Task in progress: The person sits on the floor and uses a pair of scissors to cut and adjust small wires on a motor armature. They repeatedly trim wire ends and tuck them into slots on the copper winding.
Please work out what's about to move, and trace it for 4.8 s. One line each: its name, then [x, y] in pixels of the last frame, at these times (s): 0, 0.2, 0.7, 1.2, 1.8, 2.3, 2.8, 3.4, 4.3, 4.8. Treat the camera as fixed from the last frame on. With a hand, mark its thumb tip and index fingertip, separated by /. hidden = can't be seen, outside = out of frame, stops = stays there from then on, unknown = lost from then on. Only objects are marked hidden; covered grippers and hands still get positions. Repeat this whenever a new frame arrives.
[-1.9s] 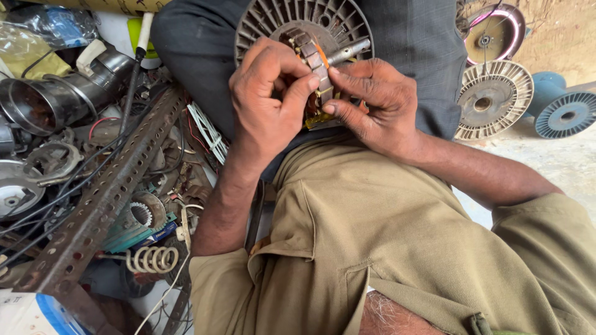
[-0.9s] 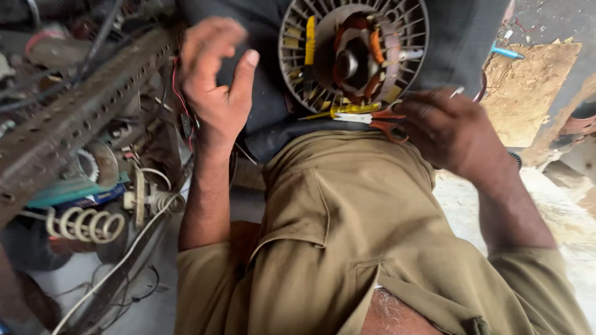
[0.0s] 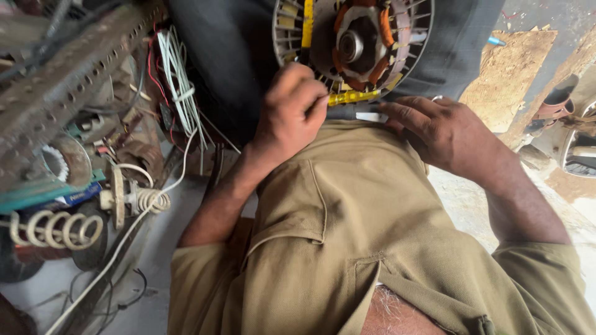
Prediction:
orange-handled scissors: [384, 120] [387, 117] [389, 118] [382, 114] [370, 127] [391, 123] hidden hidden hidden hidden
small yellow insulation paper piece: hidden [318, 93] [369, 113] [365, 105] [360, 94] [351, 98] [381, 117] [378, 112] [381, 98] [372, 111]
left hand: [320, 95]/[319, 95] [310, 94]/[309, 84] [362, 119]/[364, 110] [348, 108]/[346, 100] [353, 94]/[331, 63] [342, 98]/[341, 76] [381, 128]/[383, 113] [379, 118]/[378, 107] [374, 117]/[377, 100] [369, 114]/[371, 104]
right hand: [394, 134]/[384, 107] [396, 136]/[384, 106] [377, 128]/[380, 119] [388, 129]/[382, 103] [373, 153]/[374, 106] [404, 144]/[395, 120] [389, 122]/[389, 105] [379, 115]/[381, 112] [384, 113]/[389, 103] [377, 116]/[381, 109]

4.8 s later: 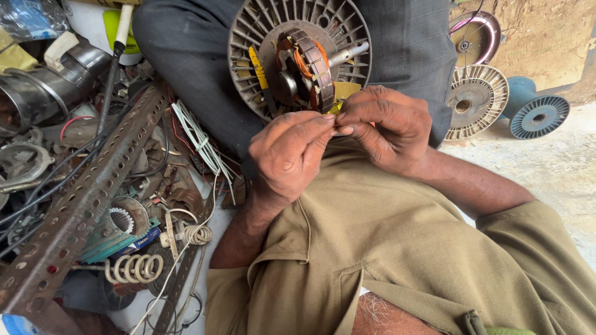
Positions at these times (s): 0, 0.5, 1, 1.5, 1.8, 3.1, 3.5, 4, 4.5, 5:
orange-handled scissors: hidden hidden hidden hidden hidden [375, 124] [374, 124] [371, 124] [370, 125] [352, 140]
small yellow insulation paper piece: [334, 123] [327, 111] [313, 93] [307, 93] [304, 92] hidden hidden hidden hidden hidden
left hand: [333, 126]/[327, 118] [318, 114]/[315, 105] [310, 94]/[307, 86] [306, 91]/[303, 85] [296, 92]/[297, 80] [259, 76]/[259, 71] [276, 58]/[256, 59] [265, 69]/[248, 64] [262, 65]/[255, 66] [272, 65]/[262, 71]
right hand: [343, 126]/[343, 119] [338, 118]/[341, 101] [330, 111]/[334, 84] [325, 107]/[326, 81] [326, 109]/[326, 82] [390, 141]/[371, 121] [389, 143]/[374, 118] [386, 141]/[368, 119] [388, 143]/[369, 121] [376, 152]/[341, 126]

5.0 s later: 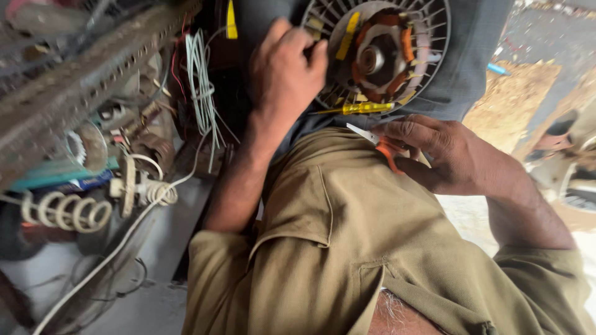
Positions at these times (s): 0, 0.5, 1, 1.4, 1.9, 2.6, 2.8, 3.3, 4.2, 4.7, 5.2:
motor armature with copper windings: [386, 56] [386, 56] [386, 56] [386, 56] [386, 56] [386, 56] [386, 56] [386, 56] [380, 62] [375, 61] [378, 65]
orange-handled scissors: [382, 145] [365, 78] [375, 43] [377, 39] [424, 121] [408, 121] [404, 121] [392, 121] stops
small yellow insulation paper piece: hidden hidden hidden hidden hidden [384, 126] [382, 124] [384, 123] [380, 75] [380, 83] [380, 80]
left hand: [323, 45]/[311, 47] [307, 24]/[303, 23] [321, 35]/[319, 26] [332, 25]/[323, 27] [315, 60]/[314, 51] [371, 142]/[384, 131] [372, 136]/[388, 123] [376, 122]/[381, 112] [369, 79]/[376, 69] [373, 74]/[377, 68] [376, 72]/[384, 62]
right hand: [399, 163]/[381, 128] [384, 83]/[372, 68] [366, 50]/[372, 43] [373, 45]/[370, 46] [419, 155]/[392, 132] [387, 136]/[384, 118] [389, 133]/[391, 118] [380, 136]/[388, 117] [367, 110]/[397, 68] [363, 111]/[392, 70] [365, 112]/[392, 72]

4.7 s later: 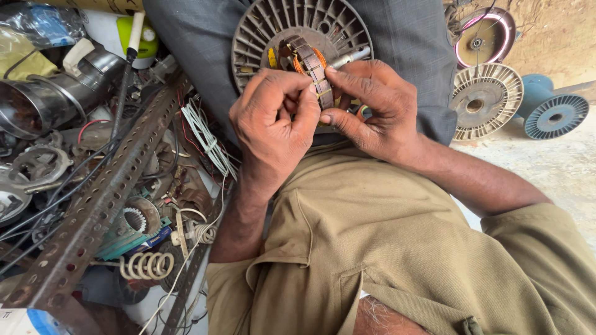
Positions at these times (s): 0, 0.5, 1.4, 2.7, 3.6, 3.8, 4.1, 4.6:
motor armature with copper windings: [307, 74] [308, 79] [308, 77] [317, 75] [320, 66] stops
orange-handled scissors: [361, 111] [361, 111] [361, 111] [361, 111] [361, 111] [359, 117] [365, 113] [381, 116]
left hand: [311, 86]/[307, 82] [311, 84]/[309, 75] [309, 88]/[308, 78] [317, 88]/[316, 78] [244, 81]/[200, 52] [249, 101]/[243, 96] [301, 113]/[304, 117] [316, 109]/[318, 104]
right hand: [324, 119]/[331, 72] [327, 119]/[333, 74] [328, 114]/[332, 71] [339, 112]/[345, 73] [368, 108]/[390, 14] [382, 121]/[374, 102] [389, 137]/[369, 112] [401, 133]/[386, 113]

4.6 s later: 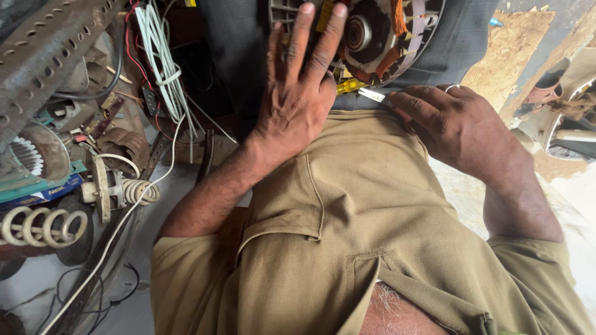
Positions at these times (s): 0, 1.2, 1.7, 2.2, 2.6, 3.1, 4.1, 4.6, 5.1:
motor armature with copper windings: [380, 30] [380, 30] [380, 30] [380, 30] [380, 22] [375, 18] [373, 24] [370, 26] [376, 27]
orange-handled scissors: [388, 100] [421, 47] stops
small yellow insulation paper piece: hidden [391, 122] [390, 100] [390, 96] [387, 53] [384, 55] [377, 57] [374, 54] [377, 42]
left hand: [318, 74]/[320, 69] [372, 119]/[376, 111] [379, 102]/[392, 88] [387, 101]/[391, 87] [373, 60]/[381, 45] [381, 53]/[389, 41] [364, 59]/[376, 45] [363, 51]/[373, 40] [368, 44]/[366, 28]
right hand: [401, 121]/[395, 99] [390, 132]/[396, 99] [392, 111]/[397, 99] [391, 99]/[399, 94] [379, 83]/[407, 52] [374, 81]/[400, 51] [370, 83]/[394, 52] stops

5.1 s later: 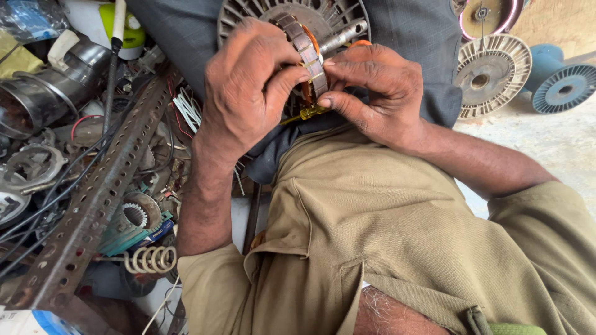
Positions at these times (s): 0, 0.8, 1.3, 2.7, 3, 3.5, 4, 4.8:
orange-handled scissors: [359, 46] [359, 46] [360, 49] [355, 124] [341, 123] [365, 106] hidden hidden
small yellow insulation paper piece: hidden hidden hidden [301, 112] [311, 99] [303, 115] [334, 123] [331, 121]
left hand: [305, 71]/[291, 63] [257, 85]/[248, 73] [276, 103]/[274, 101] [292, 110]/[285, 105] [306, 103]/[273, 82] [297, 126]/[286, 115] [335, 128]/[324, 114] [328, 125]/[323, 111]
right hand: [324, 100]/[328, 67] [324, 89]/[336, 56] [382, 98]/[350, 80] [377, 140]/[358, 108] [359, 145]/[345, 106] [395, 123]/[371, 104] [354, 115]/[349, 97] [339, 125]/[337, 117]

